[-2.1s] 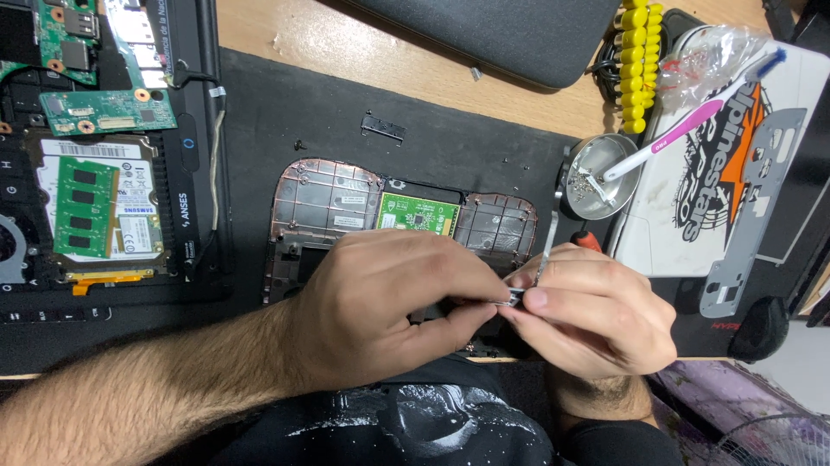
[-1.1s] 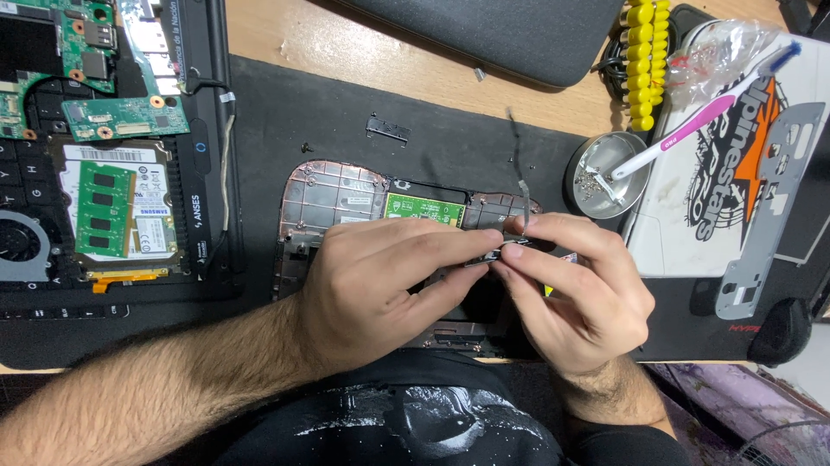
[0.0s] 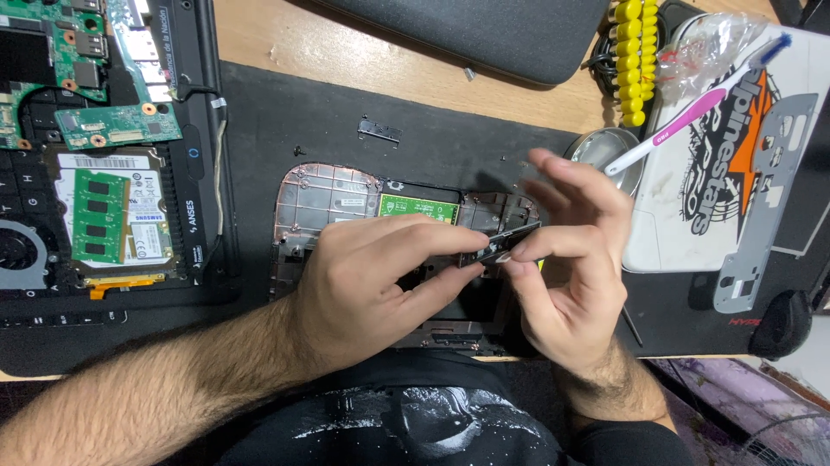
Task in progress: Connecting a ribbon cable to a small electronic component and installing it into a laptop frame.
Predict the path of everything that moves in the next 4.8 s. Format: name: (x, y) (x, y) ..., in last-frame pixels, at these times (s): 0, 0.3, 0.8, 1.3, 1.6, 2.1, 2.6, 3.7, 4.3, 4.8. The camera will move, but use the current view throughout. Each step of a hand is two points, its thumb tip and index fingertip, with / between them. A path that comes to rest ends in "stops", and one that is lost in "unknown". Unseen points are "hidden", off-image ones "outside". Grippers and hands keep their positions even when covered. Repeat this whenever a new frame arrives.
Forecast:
narrow black and silver component with ribbon cable: (499, 245) (507, 252) (506, 258) (515, 257) (513, 261) (510, 253) (506, 253) (504, 272) (515, 317) (513, 331)
left hand: (480, 263)/(477, 242) (483, 269)/(479, 246) (487, 271)/(483, 248) (486, 278)/(483, 253) (486, 277)/(483, 259) (486, 277)/(493, 264) (484, 270)/(485, 253) (460, 271)/(459, 233) (488, 339)/(476, 303) (496, 369)/(469, 334)
right hand: (520, 255)/(520, 250) (518, 276)/(532, 276) (532, 299)/(538, 301) (526, 293)/(570, 315) (516, 261)/(538, 238) (516, 241)/(528, 246) (525, 250)/(533, 239) (568, 263)/(572, 249) (545, 325)/(574, 316) (554, 326)/(576, 313)

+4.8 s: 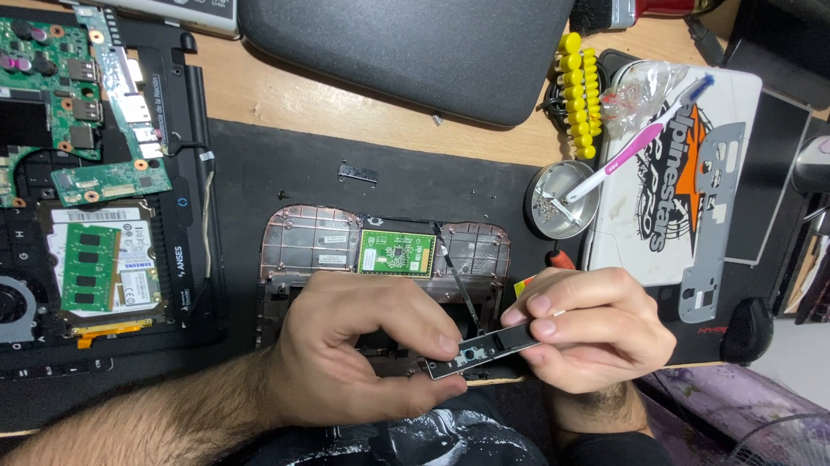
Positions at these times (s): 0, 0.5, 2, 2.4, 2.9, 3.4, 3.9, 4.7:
left hand: (468, 385)/(442, 355) (472, 394)/(443, 366) (466, 382)/(438, 363) (465, 385)/(439, 365) (462, 357)/(442, 343) (465, 374)/(437, 355) (465, 375)/(440, 355) (466, 383)/(442, 364)
right hand: (523, 342)/(541, 329) (523, 341)/(539, 327) (521, 346)/(540, 327) (522, 351)/(540, 337) (527, 373)/(549, 353) (524, 358)/(543, 341) (524, 353)/(545, 340) (526, 351)/(544, 336)

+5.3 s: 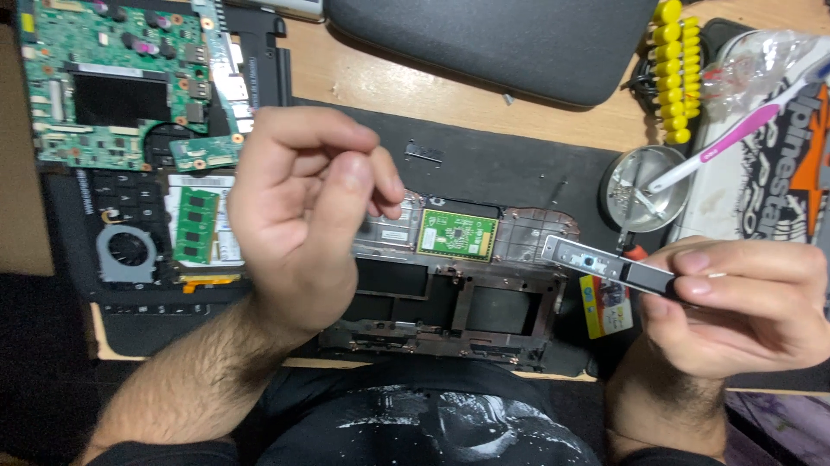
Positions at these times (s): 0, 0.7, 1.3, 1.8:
narrow black and silver component with ribbon cable: (612, 268) (563, 244) (451, 165) (382, 139)
left hand: (357, 159)/(359, 144) (503, 270)/(511, 186) (430, 183)/(423, 149) (365, 151)/(350, 123)
right hand: (652, 289)/(695, 285) (597, 252)/(627, 250) (620, 209)/(625, 213) (581, 220)/(593, 192)

